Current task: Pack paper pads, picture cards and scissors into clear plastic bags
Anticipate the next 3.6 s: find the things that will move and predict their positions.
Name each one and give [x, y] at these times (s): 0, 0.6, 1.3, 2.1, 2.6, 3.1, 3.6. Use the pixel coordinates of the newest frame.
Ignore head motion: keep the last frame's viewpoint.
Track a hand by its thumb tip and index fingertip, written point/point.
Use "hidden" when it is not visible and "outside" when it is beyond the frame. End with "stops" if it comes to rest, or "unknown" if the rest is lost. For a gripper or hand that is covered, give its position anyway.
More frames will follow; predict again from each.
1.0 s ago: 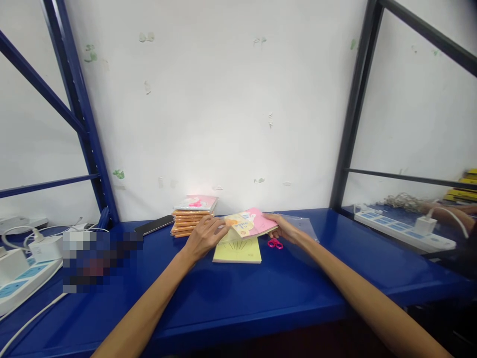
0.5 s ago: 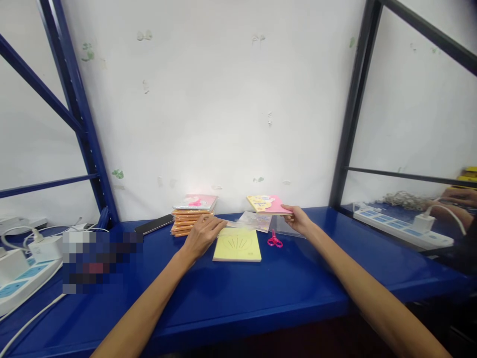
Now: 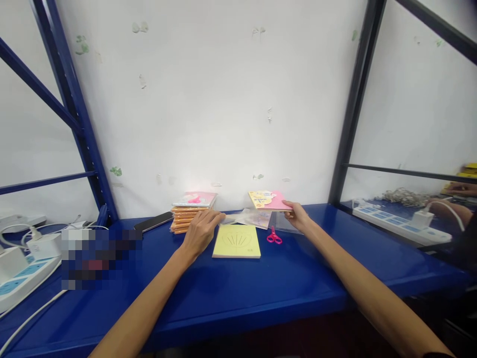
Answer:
pink paper pad: [273, 202] [272, 200] [272, 201] [272, 202] [274, 199] [274, 194] [295, 254]
yellow rabbit picture card: [260, 199] [260, 199] [260, 200] [260, 201] [262, 198] [264, 192] [278, 247]
clear plastic bag: [231, 218] [230, 220] [227, 212] [228, 211] [243, 205] [217, 240] [192, 265]
left hand: [213, 218]/[224, 217] [216, 221]/[227, 220] [216, 221]/[228, 221] [220, 223]/[231, 224] [234, 192]/[238, 195] [197, 250]/[204, 243] [237, 270]/[245, 271]

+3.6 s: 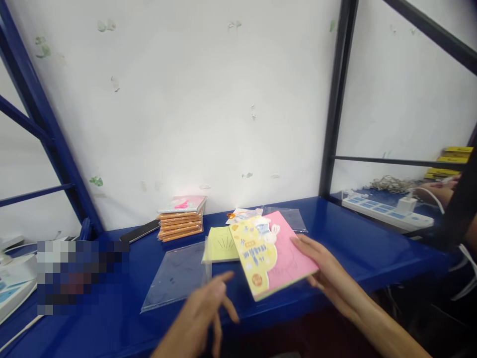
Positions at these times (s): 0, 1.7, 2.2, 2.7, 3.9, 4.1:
pink paper pad: [282, 255] [328, 253] stops
yellow rabbit picture card: [255, 254] [258, 270] [258, 270] [258, 270] [270, 262] [272, 260]
left hand: [220, 278]/[232, 276] [230, 267]/[236, 270] [180, 219]/[191, 209] [160, 226]/[175, 216] [269, 296]/[281, 282] [312, 315]/[315, 290]

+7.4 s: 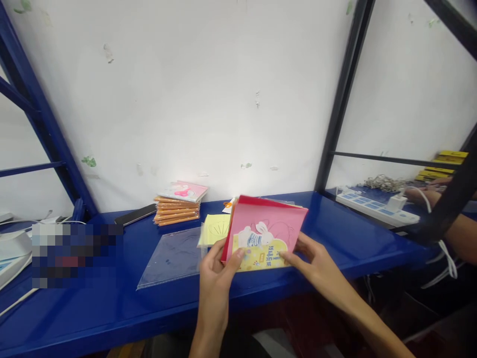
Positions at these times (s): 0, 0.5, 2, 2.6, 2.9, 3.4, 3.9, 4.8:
pink paper pad: [265, 230] [264, 238] [259, 241] [166, 210] [70, 215] [137, 217] [155, 218] [202, 235]
yellow rabbit picture card: [258, 250] [260, 250] [278, 249] [204, 208] [113, 205] [162, 212] [183, 219] [216, 247]
clear plastic bag: [173, 257] [173, 257] [173, 257] [173, 257] [166, 258] [172, 270] [177, 288] [213, 319]
left hand: [248, 246]/[240, 235] [255, 246]/[247, 229] [260, 243]/[248, 229] [183, 223]/[166, 215] [101, 216]/[87, 215] [141, 223]/[128, 207] [161, 225]/[143, 214] [192, 240]/[182, 224]
right hand: [280, 249]/[274, 235] [274, 244]/[272, 229] [276, 239]/[272, 226] [250, 227]/[240, 238] [205, 256]/[217, 263] [210, 253]/[218, 258] [238, 217]/[238, 234] [238, 234]/[231, 246]

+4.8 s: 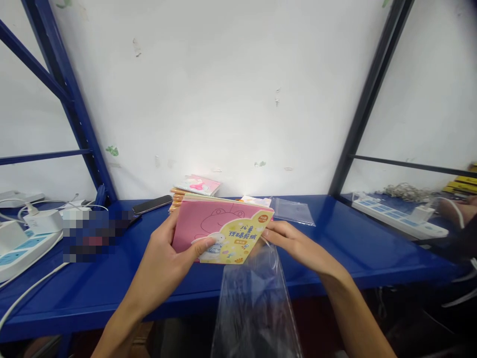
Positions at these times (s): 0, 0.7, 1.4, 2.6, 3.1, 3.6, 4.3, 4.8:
pink paper pad: [220, 227] [223, 224] [223, 248] [228, 234] [229, 232] [227, 237] [228, 245] [228, 248]
yellow rabbit picture card: [237, 240] [245, 230] [236, 268] [244, 245] [244, 242] [240, 247] [241, 257] [242, 259]
clear plastic bag: [253, 303] [276, 305] [284, 307] [296, 259] [311, 261] [308, 268] [317, 278] [314, 280]
left hand: [215, 230]/[204, 215] [224, 228]/[210, 215] [218, 249]/[211, 219] [228, 235]/[220, 221] [228, 233]/[217, 221] [224, 237]/[215, 224] [224, 246]/[218, 228] [225, 253]/[220, 230]
right hand: [258, 229]/[249, 240] [264, 229]/[253, 232] [264, 229]/[262, 244] [276, 238]/[272, 234] [281, 236]/[279, 234] [282, 240]/[277, 238] [285, 235]/[280, 242] [284, 236]/[284, 247]

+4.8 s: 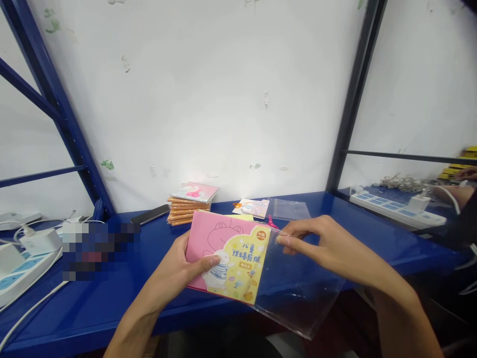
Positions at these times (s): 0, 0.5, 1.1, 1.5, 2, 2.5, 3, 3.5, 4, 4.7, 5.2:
pink paper pad: [226, 255] [230, 248] [231, 250] [231, 246] [226, 242] [242, 247] [242, 187] [235, 241] [202, 237] [220, 245] [223, 249]
yellow rabbit picture card: [240, 265] [243, 258] [245, 257] [245, 254] [241, 253] [253, 241] [237, 209] [233, 257] [201, 251] [218, 258] [219, 260]
clear plastic bag: [297, 284] [297, 274] [299, 280] [300, 273] [290, 268] [265, 263] [251, 259] [235, 241] [202, 237] [220, 243] [223, 247]
pink scissors: [271, 222] [271, 222] [271, 222] [271, 222] [271, 222] [271, 222] [271, 222] [271, 222] [271, 222] [268, 235] hidden
left hand: [223, 260]/[217, 237] [230, 250]/[224, 233] [231, 255]/[228, 234] [229, 248]/[223, 232] [222, 247]/[214, 230] [221, 250]/[220, 241] [218, 232]/[204, 210] [209, 229]/[206, 219] [184, 222]/[178, 209] [205, 222]/[203, 217] [204, 228]/[207, 226]
right hand: [279, 238]/[280, 250] [281, 235]/[263, 218] [278, 242]/[258, 227] [282, 237]/[270, 215] [281, 238]/[267, 232] [279, 257]/[270, 249] [264, 214]/[256, 209] [252, 219]/[243, 211] [273, 222]/[266, 219] [279, 245]/[271, 233] [274, 240]/[266, 230]

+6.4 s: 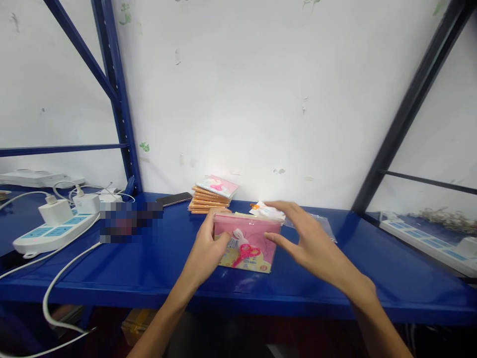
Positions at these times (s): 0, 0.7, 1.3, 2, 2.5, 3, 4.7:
pink paper pad: [244, 242] [256, 246] [259, 249] [255, 254] [301, 237] [373, 260] [373, 260]
yellow rabbit picture card: [241, 257] [250, 259] [253, 261] [249, 266] [293, 250] [361, 258] [361, 258]
clear plastic bag: [244, 242] [257, 246] [260, 248] [256, 253] [302, 237] [374, 260] [374, 260]
pink scissors: [246, 254] [263, 256] [264, 259] [262, 265] [303, 244] [374, 260] [374, 260]
pale folded picture card: [268, 211] [268, 211] [268, 211] [268, 211] [268, 211] [268, 211] [321, 220]
left hand: [233, 229]/[233, 216] [236, 223]/[227, 216] [238, 235]/[233, 238] [251, 239]/[251, 239] [235, 221]/[232, 211] [220, 217]/[218, 209] [250, 223]/[242, 213]
right hand: [268, 232]/[262, 206] [288, 233]/[279, 233] [296, 232]/[284, 236] [280, 239]/[275, 239] [323, 213]/[316, 216] [355, 224]/[360, 228] [338, 219]/[330, 215]

